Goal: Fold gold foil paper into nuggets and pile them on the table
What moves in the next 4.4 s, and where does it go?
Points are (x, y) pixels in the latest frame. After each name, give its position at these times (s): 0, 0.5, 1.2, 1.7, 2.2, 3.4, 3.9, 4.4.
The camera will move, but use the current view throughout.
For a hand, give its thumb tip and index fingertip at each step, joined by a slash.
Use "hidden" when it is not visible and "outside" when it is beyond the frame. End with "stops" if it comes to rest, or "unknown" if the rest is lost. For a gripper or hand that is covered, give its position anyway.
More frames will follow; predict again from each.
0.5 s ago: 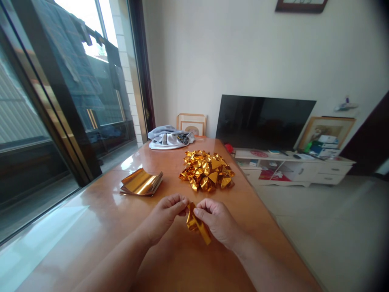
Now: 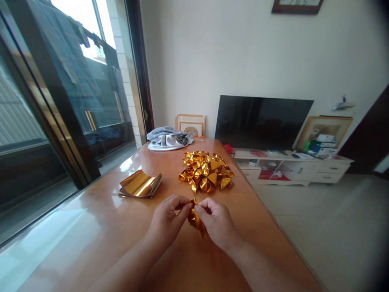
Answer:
left hand: (191, 206)/(191, 207) (192, 206)/(193, 207) (194, 206)/(193, 211) (196, 207)/(192, 215) (194, 205)/(192, 214) (188, 199)/(190, 211) (191, 204)/(189, 207) (194, 205)/(193, 213)

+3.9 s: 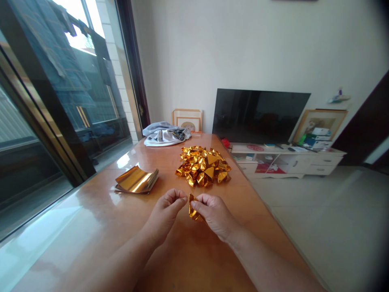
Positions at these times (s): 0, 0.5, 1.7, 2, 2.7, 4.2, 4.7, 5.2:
gold foil paper piece: (193, 211) (192, 211) (190, 206) (190, 206) (189, 206) (189, 215) (187, 203) (191, 207)
left hand: (188, 199)/(186, 201) (191, 199)/(189, 207) (188, 200)/(185, 204) (187, 201)/(184, 206) (190, 198)/(189, 205) (186, 197)/(184, 206) (178, 190)/(177, 199) (181, 186)/(179, 185)
right hand: (191, 202)/(194, 210) (190, 203)/(192, 209) (193, 203)/(193, 209) (194, 203)/(194, 210) (193, 204)/(194, 211) (189, 205)/(189, 211) (195, 200)/(195, 204) (200, 207)/(200, 210)

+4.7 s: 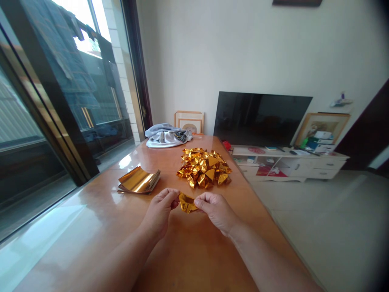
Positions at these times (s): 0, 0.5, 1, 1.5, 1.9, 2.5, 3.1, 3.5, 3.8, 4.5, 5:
gold foil paper piece: (188, 204) (192, 208) (204, 199) (203, 197) (204, 201) (201, 197) (203, 195) (204, 194) (203, 191) (203, 191) (203, 200)
left hand: (179, 191)/(178, 200) (183, 187)/(180, 185) (207, 195)/(203, 202) (203, 193)/(202, 200) (208, 195)/(204, 202) (203, 189)/(199, 195) (206, 191)/(202, 196) (204, 194)/(203, 197) (204, 193)/(201, 196) stops
right hand: (196, 201)/(196, 205) (201, 208)/(201, 211) (208, 196)/(209, 198) (210, 190)/(209, 193) (209, 192)/(208, 195) (214, 186)/(212, 188) (209, 191)/(207, 192) (210, 190)/(209, 194) (209, 192)/(207, 194) (207, 190)/(207, 190) (212, 185)/(210, 187)

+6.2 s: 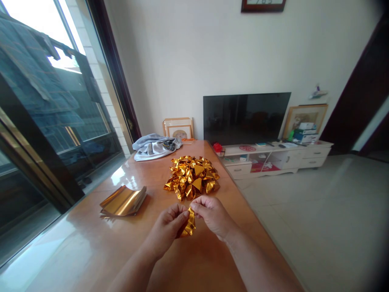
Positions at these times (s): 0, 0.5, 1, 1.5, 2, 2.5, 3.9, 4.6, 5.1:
gold foil paper piece: (189, 223) (188, 222) (191, 213) (193, 208) (190, 207) stops
left hand: (191, 212)/(188, 220) (190, 213)/(190, 219) (183, 217)/(181, 206) (174, 205)/(176, 206) (182, 212)/(182, 213) (178, 209)/(181, 205) (178, 207)/(182, 199) stops
right hand: (192, 204)/(194, 211) (191, 207)/(193, 213) (200, 198)/(201, 202) (202, 196)/(204, 199) (200, 197)/(201, 199) (200, 199)/(201, 199) (197, 206)/(196, 204) stops

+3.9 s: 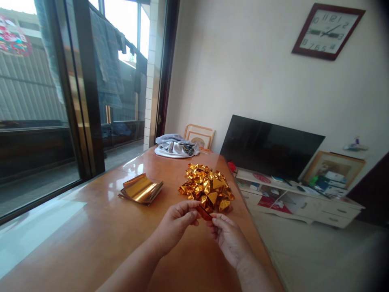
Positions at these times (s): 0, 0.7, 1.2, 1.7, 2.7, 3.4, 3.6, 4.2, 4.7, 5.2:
left hand: (201, 213)/(204, 206) (201, 213)/(203, 206) (200, 212)/(200, 205) (195, 209)/(195, 204) (196, 214)/(198, 211) (195, 214)/(195, 206) (194, 213)/(194, 205) (193, 215)/(194, 205) (193, 216)/(194, 209) (194, 218)/(194, 215)
right hand: (213, 219)/(211, 217) (213, 219)/(211, 218) (213, 218)/(211, 216) (211, 216)/(211, 214) (212, 217)/(212, 216) (210, 216)/(206, 209) (209, 217)/(205, 209) (208, 217)/(205, 208) (208, 217)/(205, 214) (209, 216)/(205, 214)

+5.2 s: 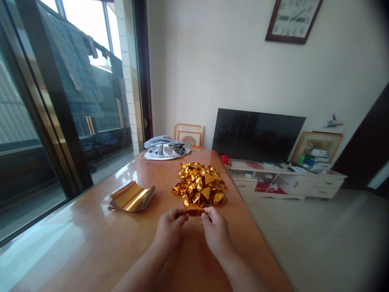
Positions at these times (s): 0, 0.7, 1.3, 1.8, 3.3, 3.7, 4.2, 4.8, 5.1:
gold foil paper piece: (194, 211) (193, 212) (191, 214) (189, 217) (186, 223) (186, 223) (184, 220) (187, 220) (192, 219)
left hand: (189, 217)/(189, 214) (187, 217)/(187, 215) (184, 212)/(185, 212) (183, 212)/(182, 213) (185, 206)/(184, 216) (185, 207)/(184, 217) (183, 207)/(184, 211) (184, 205)/(187, 209) (190, 212)/(193, 209)
right hand: (203, 212)/(199, 211) (202, 212)/(198, 212) (203, 212)/(201, 206) (196, 224)/(194, 218) (193, 231)/(193, 228) (193, 226)/(195, 230) (194, 225)/(194, 220) (196, 219)/(195, 222) (199, 219)/(199, 223)

